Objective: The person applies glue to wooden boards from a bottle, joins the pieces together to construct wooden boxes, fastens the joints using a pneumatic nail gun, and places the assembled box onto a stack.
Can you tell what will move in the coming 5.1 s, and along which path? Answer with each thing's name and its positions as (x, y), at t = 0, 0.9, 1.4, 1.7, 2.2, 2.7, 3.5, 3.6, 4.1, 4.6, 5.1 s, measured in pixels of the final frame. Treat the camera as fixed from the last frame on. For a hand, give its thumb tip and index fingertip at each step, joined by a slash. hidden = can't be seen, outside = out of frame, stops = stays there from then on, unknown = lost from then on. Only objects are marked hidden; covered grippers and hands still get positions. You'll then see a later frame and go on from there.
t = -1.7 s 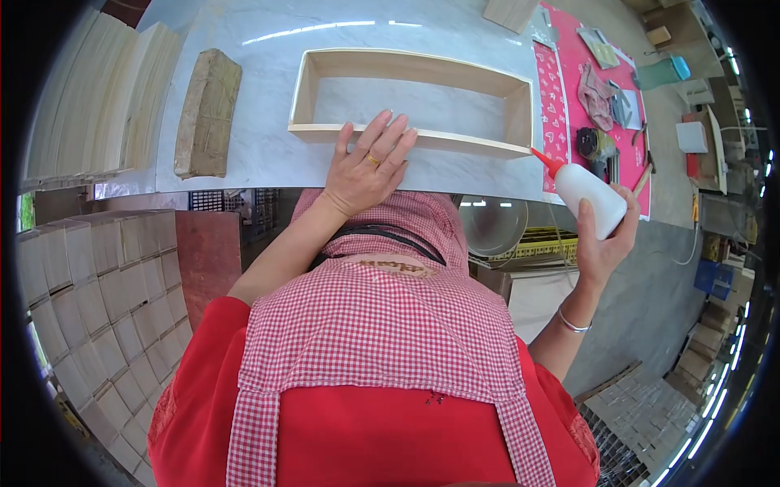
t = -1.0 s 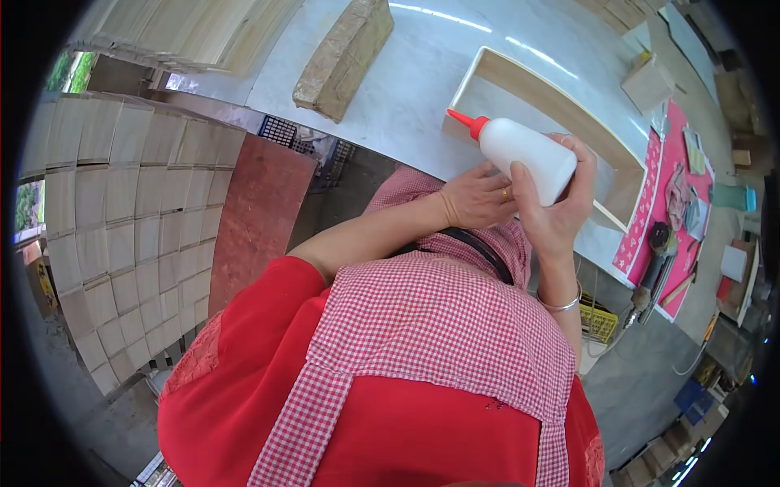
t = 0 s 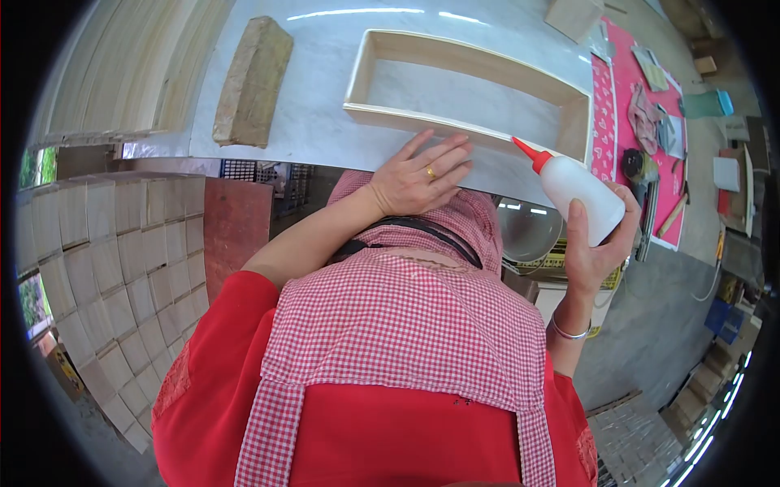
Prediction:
white glue bottle with red nozzle: (578, 196) (640, 201) (611, 91) stops
left hand: (454, 188)/(469, 166) (451, 191)/(464, 169) (445, 195)/(454, 171) (443, 196)/(454, 170) (448, 191)/(458, 163) (445, 193)/(454, 162) (440, 192)/(452, 166) (441, 192)/(453, 165) (450, 201)/(455, 175) (452, 200)/(455, 177) (451, 195)/(460, 172)
right hand: (573, 202)/(615, 183) (638, 205)/(658, 208) (624, 86)/(628, 96) (643, 124)/(646, 125) (667, 272)/(666, 269) (555, 335)/(556, 334) (543, 338)/(544, 337) (541, 343)/(544, 342) (514, 367)/(513, 368) (490, 379)/(484, 381) (497, 374)/(482, 375)

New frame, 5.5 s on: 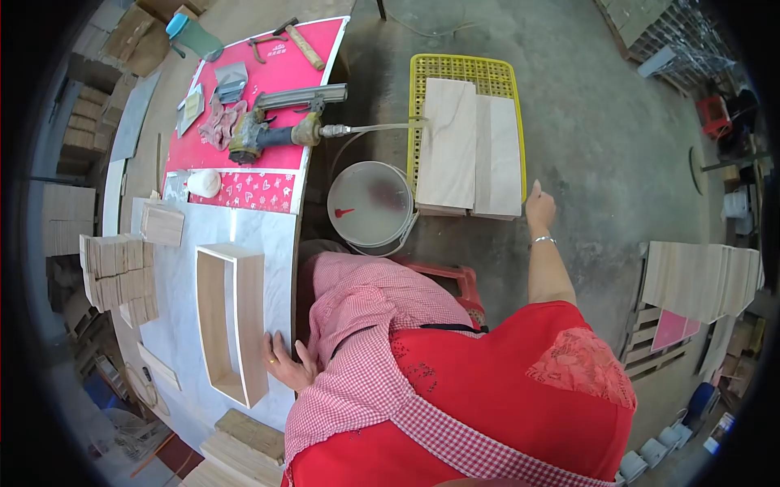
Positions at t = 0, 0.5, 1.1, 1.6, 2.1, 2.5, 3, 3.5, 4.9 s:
pale wooden board: (502, 156) (501, 154) (503, 153) (511, 134) (453, 141) stops
bundle of wooden boards: hidden hidden hidden (498, 141) (498, 141) (498, 141) (498, 141) (497, 154) (500, 162)
right hand: (529, 182)/(535, 195) (501, 174)/(513, 184) (509, 169)/(518, 181) (528, 154)/(533, 172) (473, 154)/(477, 176) (468, 155)/(481, 170) (471, 157)/(480, 166) (497, 180)/(509, 193) (511, 198)/(516, 202)

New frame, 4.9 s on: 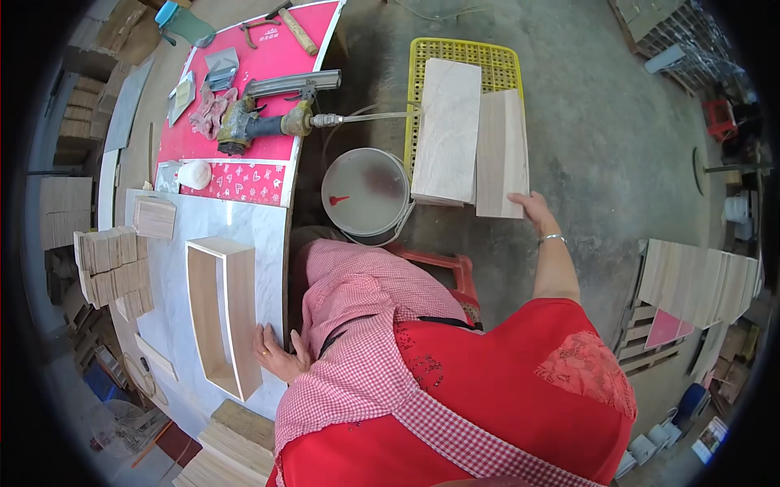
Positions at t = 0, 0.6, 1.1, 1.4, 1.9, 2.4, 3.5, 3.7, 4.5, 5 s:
bundle of wooden boards: (501, 153) (529, 151) (455, 122) (451, 124) stops
bundle of wooden boards: hidden (489, 142) (489, 142) (489, 142) (489, 142) (489, 142) (497, 147) (497, 148) (500, 140) (541, 119)
right hand: (510, 191)/(516, 194) (546, 187)/(546, 185) (478, 165)/(477, 159) (470, 165)/(471, 163) (462, 165)/(477, 164) (507, 171)/(517, 180) (495, 173)/(510, 185) (492, 176)/(508, 188) (507, 168)/(516, 174) (556, 161)/(552, 165)

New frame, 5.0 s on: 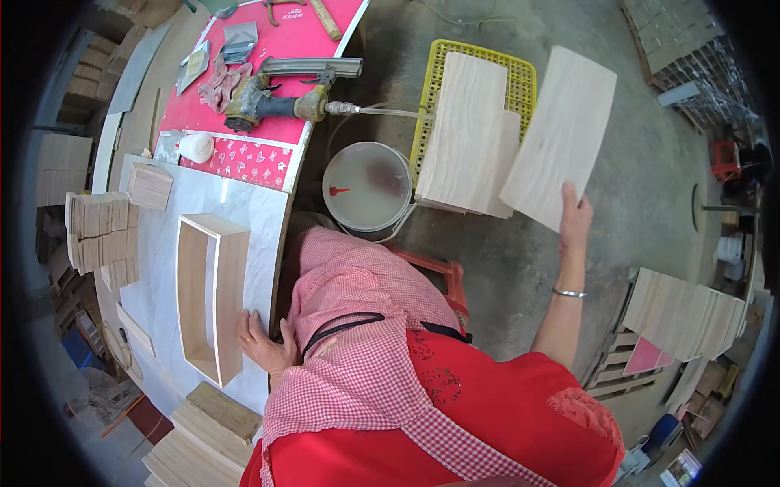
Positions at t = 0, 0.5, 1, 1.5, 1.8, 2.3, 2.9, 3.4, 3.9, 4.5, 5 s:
bundle of wooden boards: (559, 139) (465, 126) (464, 130) (464, 130) (464, 130) (464, 130) (464, 130) hidden hidden hidden hidden
bundle of wooden boards: (506, 158) (506, 158) (506, 158) (511, 154) (512, 154) (524, 162) (464, 149) (435, 150) (413, 179) stops
thin wooden panel: hidden hidden hidden hidden hidden hidden (501, 119) (476, 122) (477, 120) (462, 132) (486, 112)
left hand: (280, 323)/(253, 312) (279, 323)/(253, 312) (279, 323)/(253, 311) (278, 323)/(251, 312) (279, 323)/(252, 312) (279, 324)/(251, 312) (278, 325)/(253, 313) (280, 326)/(254, 313) (279, 328)/(255, 314) (275, 360)/(259, 354) (267, 362)/(250, 358)
right hand: (566, 182)/(560, 184) (484, 158)/(481, 173) (521, 159)/(524, 177) (494, 194)/(515, 204) (496, 190)/(510, 193) (529, 195)/(538, 195) (524, 171)/(521, 167) (496, 159)/(500, 169) (455, 134)/(508, 123) (401, 71)/(445, 61) (454, 100)/(504, 88)

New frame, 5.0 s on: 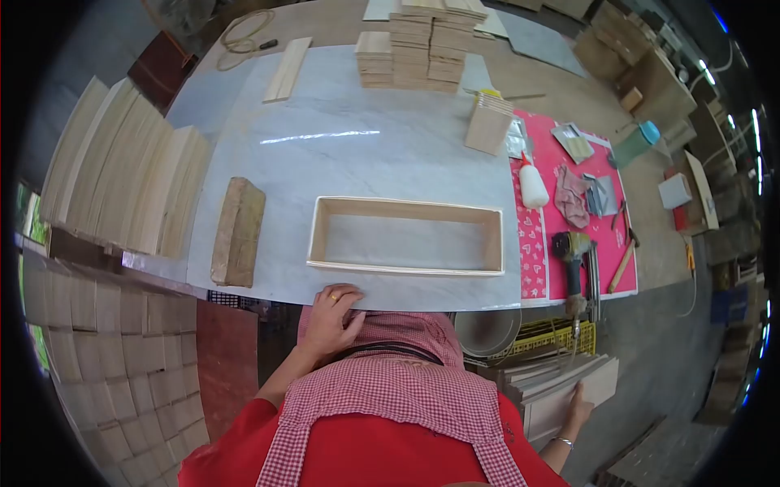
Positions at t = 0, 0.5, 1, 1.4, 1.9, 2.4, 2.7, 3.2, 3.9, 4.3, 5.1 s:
pneumatic nail gun: (575, 268) (575, 268) (575, 268) (575, 268) (575, 268) (575, 268) (575, 268) (575, 268) (576, 259) (576, 268) (539, 290)
thin wooden panel: (573, 398) (582, 410) (382, 237) (372, 235) (393, 236) (403, 238) (408, 240) (399, 236) (394, 233) stops
left hand: (360, 315)/(359, 297) (326, 307)/(322, 290) (307, 275)/(296, 261) (312, 269)/(302, 258) (310, 267)/(304, 259) (309, 266)/(303, 257) (308, 266)/(303, 256) (294, 262)/(288, 253) (448, 260)/(446, 215) (447, 264)/(447, 220) (446, 262)/(453, 220)
right hand: (579, 381)/(588, 400) (588, 389)/(593, 403) (438, 283)/(425, 208) (427, 263)/(392, 199) (422, 262)/(394, 203) (438, 242)/(433, 204) (510, 274)/(513, 270) (493, 273)/(496, 272) (561, 278)/(583, 262) (563, 273)/(571, 276) (524, 308)/(530, 304)

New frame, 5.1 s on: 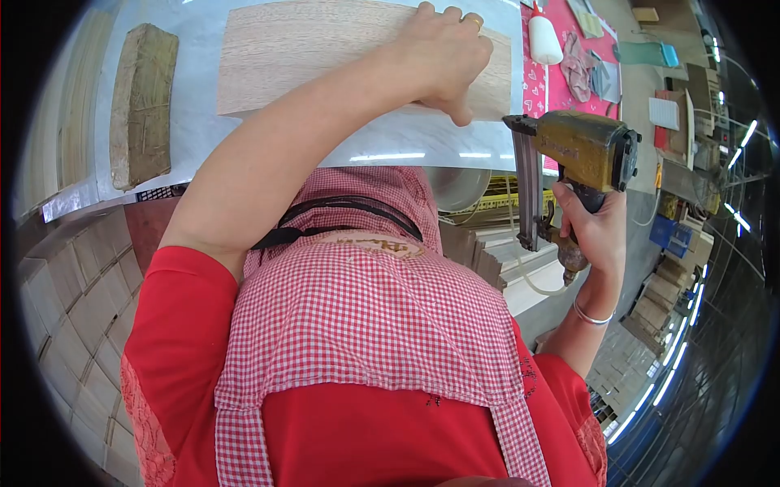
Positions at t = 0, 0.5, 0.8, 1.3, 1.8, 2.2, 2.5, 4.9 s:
rectangular wooden box frame: (366, 71) (366, 71) (358, 67) (356, 62) (355, 62) (344, 57) (331, 47) hidden
pneumatic nail gun: (573, 168) (575, 161) (556, 163) (520, 142) (515, 134) (445, 131) (355, 127) hidden
thin wooden panel: (366, 58) (361, 58) (344, 54) (334, 53) (331, 53) (311, 50) (293, 46) hidden
left hand: (452, 103)/(467, 51) (453, 97)/(462, 39) (311, 107)/(314, 16) (291, 103)/(283, 36) (292, 103)/(288, 38) (261, 114)/(263, 50) (257, 113)/(260, 51) unknown
right hand: (556, 186)/(561, 182) (557, 182)/(563, 177) (536, 182)/(545, 175) (498, 166)/(515, 157) (494, 159)/(510, 159) (427, 164)/(448, 157) (351, 163)/(377, 145) unknown

